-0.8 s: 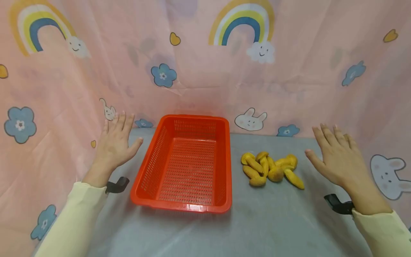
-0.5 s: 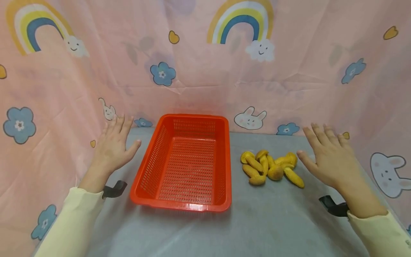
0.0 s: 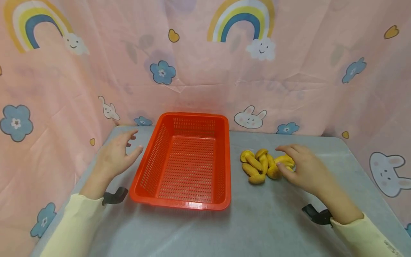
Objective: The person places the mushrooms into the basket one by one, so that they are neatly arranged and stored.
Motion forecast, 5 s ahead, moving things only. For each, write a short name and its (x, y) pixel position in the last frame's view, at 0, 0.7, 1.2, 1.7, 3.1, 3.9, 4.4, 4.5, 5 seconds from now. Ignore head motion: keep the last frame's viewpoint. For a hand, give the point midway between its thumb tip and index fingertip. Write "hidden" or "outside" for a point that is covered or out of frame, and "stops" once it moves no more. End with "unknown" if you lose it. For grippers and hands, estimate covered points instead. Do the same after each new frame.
yellow mushroom with short stem: (254, 173) (254, 173) (254, 173) (252, 173) (252, 163) (242, 142) (228, 133) (225, 132) (209, 128)
left hand: (147, 138) (153, 148) (156, 151) stops
right hand: (281, 157) (265, 173) (260, 179) (260, 180) (260, 166) (250, 146) (235, 138) (232, 137) (216, 132)

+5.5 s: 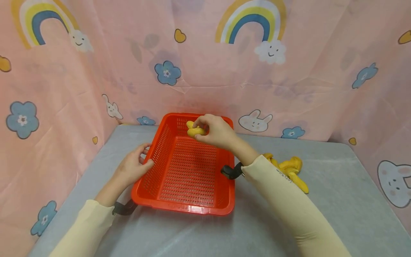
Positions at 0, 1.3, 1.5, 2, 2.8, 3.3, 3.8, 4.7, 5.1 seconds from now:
yellow mushroom with short stem: (195, 129) (177, 139) (178, 141) (179, 144) (179, 146) (178, 147) stops
right hand: (202, 134) (182, 142) (183, 144) (185, 147) (185, 149) (183, 150) (181, 146) (181, 138) (191, 134)

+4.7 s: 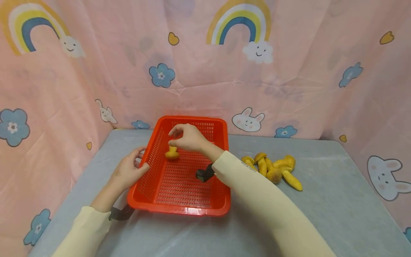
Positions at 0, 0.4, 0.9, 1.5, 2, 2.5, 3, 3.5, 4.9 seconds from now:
right hand: (176, 140) (186, 135) (201, 135) (223, 136) (240, 142) (245, 152) (247, 156) (247, 159) (247, 151)

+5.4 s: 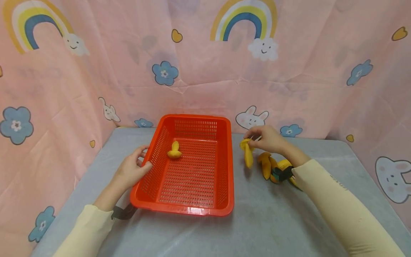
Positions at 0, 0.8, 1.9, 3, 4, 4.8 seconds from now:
yellow mushroom with flat cap: (247, 151) (235, 141) (202, 138) (190, 142) (191, 149) (192, 151)
right hand: (252, 142) (241, 131) (208, 128) (197, 133) (198, 139) (198, 142)

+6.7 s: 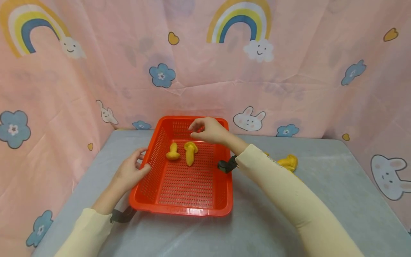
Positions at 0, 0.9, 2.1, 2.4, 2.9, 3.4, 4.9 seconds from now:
yellow mushroom with brownish cap: (264, 164) (264, 164) (264, 164) (264, 164) (264, 164) (264, 164) (255, 150)
right hand: (197, 134) (214, 131) (251, 143) (257, 148) (261, 153) (261, 157) (255, 142)

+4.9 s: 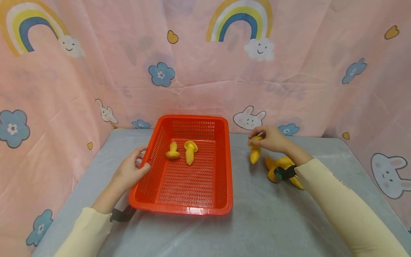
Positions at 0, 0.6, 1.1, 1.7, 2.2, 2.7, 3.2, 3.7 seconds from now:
yellow mushroom with brownish cap: (255, 149) (242, 140) (226, 140) (210, 143) (207, 148) (206, 152) stops
right hand: (255, 141) (240, 132) (226, 132) (210, 135) (207, 141) (207, 145) stops

